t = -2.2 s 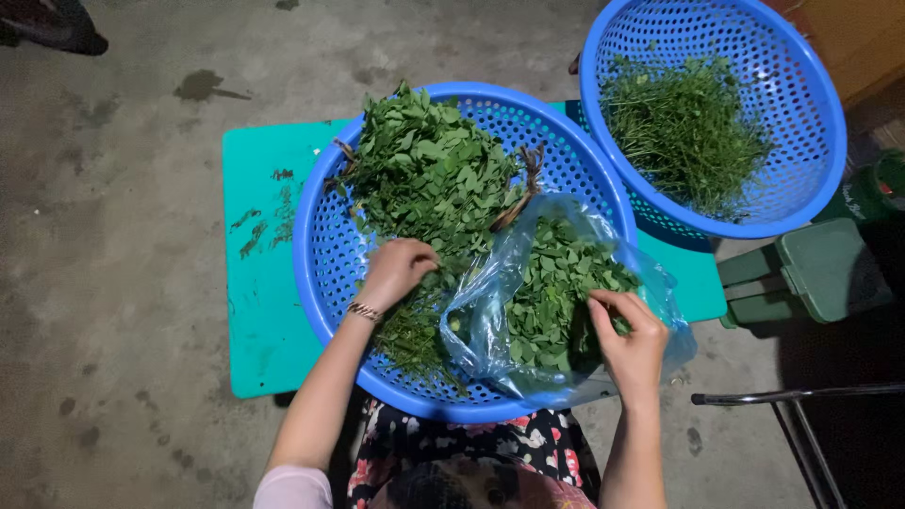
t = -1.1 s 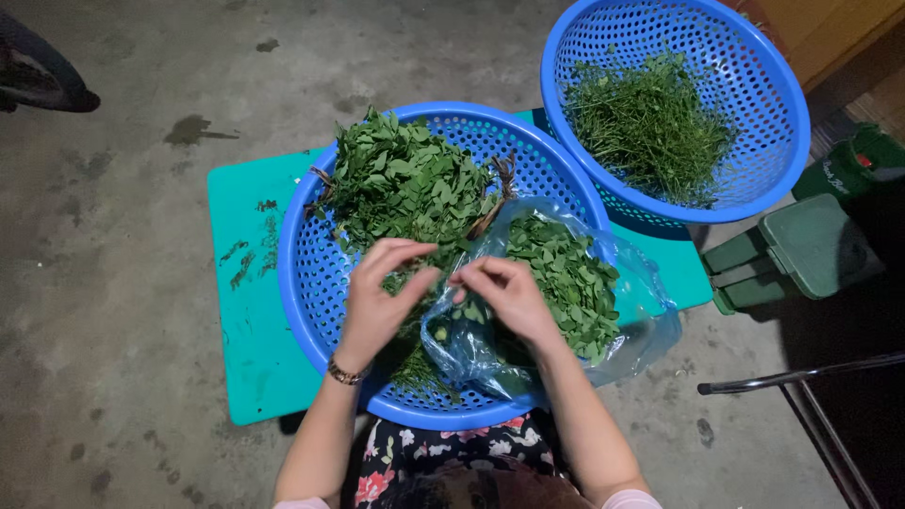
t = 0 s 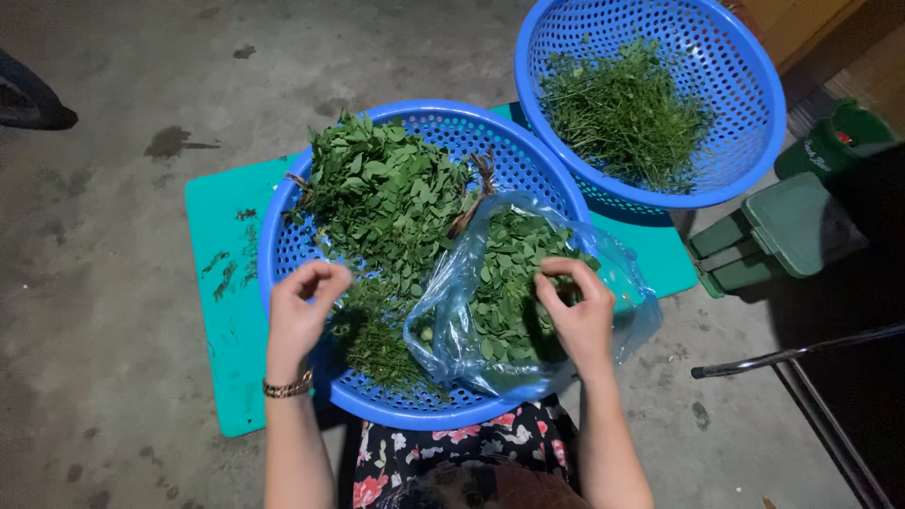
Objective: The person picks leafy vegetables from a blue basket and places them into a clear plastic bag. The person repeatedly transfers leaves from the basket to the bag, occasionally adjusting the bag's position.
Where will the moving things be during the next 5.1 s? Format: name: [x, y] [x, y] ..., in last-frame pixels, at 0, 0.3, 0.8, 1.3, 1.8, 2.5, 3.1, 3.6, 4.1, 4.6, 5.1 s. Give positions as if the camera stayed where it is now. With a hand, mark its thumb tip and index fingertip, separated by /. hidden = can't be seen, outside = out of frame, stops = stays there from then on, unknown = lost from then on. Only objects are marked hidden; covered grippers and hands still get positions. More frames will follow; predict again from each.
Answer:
leafy green sprig: hidden hidden [409, 256] [418, 288] [471, 295] [478, 294] [481, 294] [473, 285] [395, 250] [336, 307] hidden
left hand: [345, 279]/[344, 278] [364, 304]/[343, 290] [402, 235]/[392, 232] [403, 259]/[400, 251] [446, 269]/[447, 260] [453, 272]/[457, 267] [450, 270]/[451, 262] [461, 267]/[456, 264] [386, 228]/[380, 232] [320, 301]/[317, 302] [353, 316]/[337, 300]
right hand: [539, 281]/[544, 276] [543, 280]/[547, 270] [548, 289]/[550, 282] [474, 278]/[473, 269] [492, 305]/[481, 289] [491, 303]/[489, 293] [502, 291]/[497, 285] [477, 282]/[482, 276] [503, 296]/[507, 294] [552, 274]/[552, 265] [479, 336]/[484, 321]

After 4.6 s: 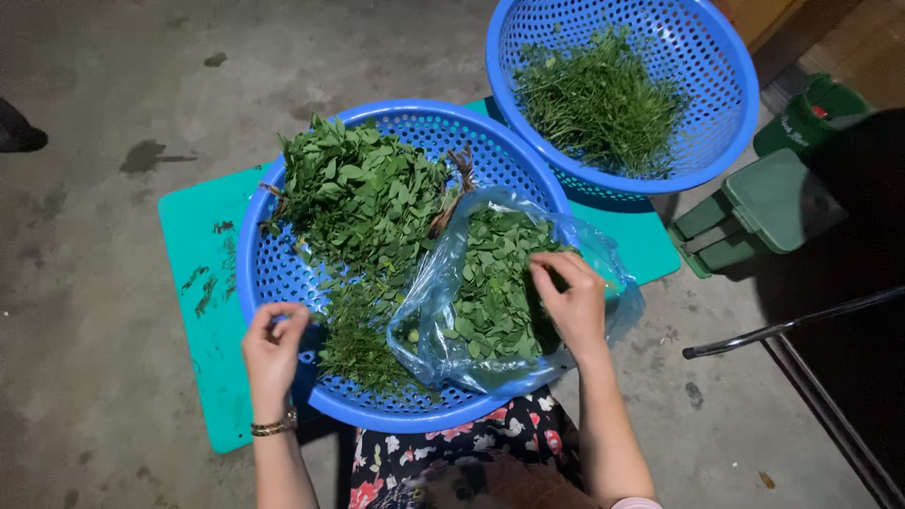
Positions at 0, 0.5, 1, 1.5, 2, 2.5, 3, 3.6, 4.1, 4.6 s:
small leafy green sprig: hidden [469, 317] [488, 316] [488, 316] [480, 311] [464, 307] [463, 318] [349, 348] hidden hidden
left hand: [302, 311]/[299, 312] [336, 325]/[319, 309] [478, 330]/[469, 314] [472, 325]/[465, 314] [460, 321]/[459, 305] [451, 307]/[448, 303] [456, 321]/[451, 319] [342, 352]/[336, 339] [368, 265]/[363, 260] [398, 247]/[390, 245]
right hand: [534, 272]/[533, 262] [465, 337]/[469, 323] [511, 288]/[518, 290] [515, 287]/[513, 280] [511, 287]/[516, 288] [492, 304]/[494, 280] [469, 325]/[471, 317] [523, 285]/[526, 274] [521, 293]/[520, 271] [521, 302]/[517, 290]

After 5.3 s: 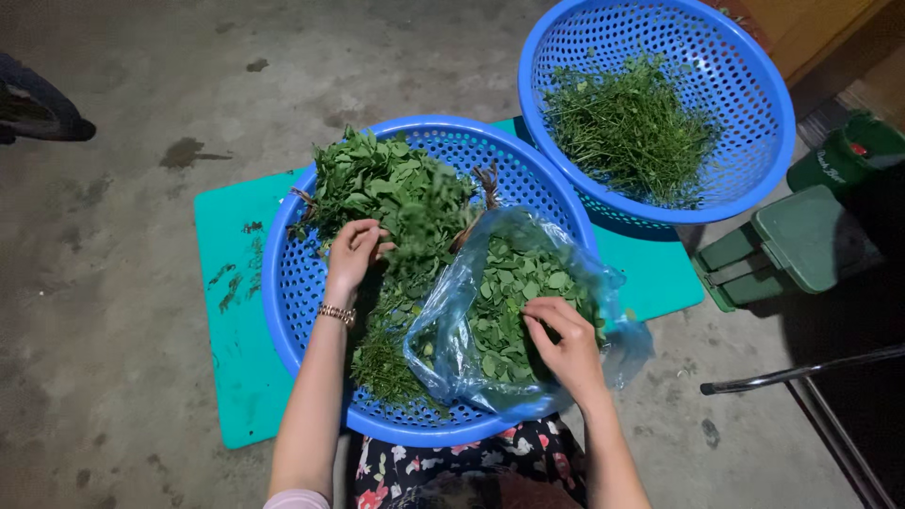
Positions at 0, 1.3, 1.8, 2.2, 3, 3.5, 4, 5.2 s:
leafy green sprig: [421, 226] [413, 239] [480, 266] [461, 275] [483, 301] [429, 313] [431, 330] hidden
left hand: [375, 232]/[374, 227] [380, 286]/[383, 280] [443, 315]/[442, 310] [419, 295]/[419, 291] [458, 313]/[459, 303] [411, 302]/[412, 296] [413, 324]/[412, 320] [355, 310]/[351, 302]
right hand: [531, 321]/[528, 311] [520, 317]/[516, 307] [461, 320]/[464, 294] [483, 325]/[484, 319] [474, 319]/[480, 306] [521, 309]/[525, 296] [491, 326]/[495, 317] [540, 296]/[544, 285]

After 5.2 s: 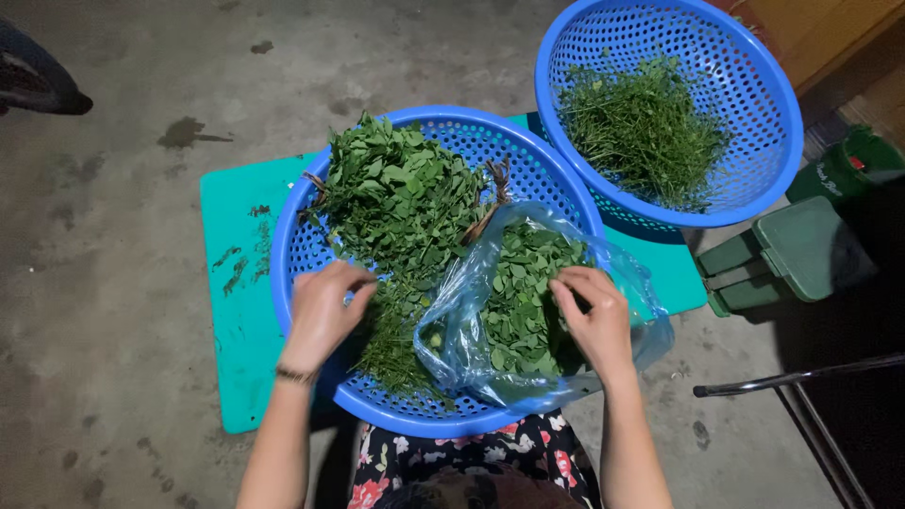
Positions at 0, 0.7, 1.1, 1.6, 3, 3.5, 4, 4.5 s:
large leafy green sprig: hidden [423, 194] [422, 186] [517, 222] [515, 260] [447, 228] [510, 329] [500, 315]
left hand: [369, 292]/[365, 284] [407, 258]/[412, 249] [419, 266]/[418, 253] [458, 302]/[458, 294] [449, 291]/[449, 284] [381, 273]/[381, 266] [456, 320]/[456, 315] [478, 284]/[476, 271]
right hand: [555, 286]/[560, 276] [548, 300]/[556, 291] [545, 295]/[548, 283] [477, 314]/[479, 300] [530, 310]/[531, 307] [571, 298]/[571, 292] [563, 292]/[556, 279] [502, 299]/[498, 293]

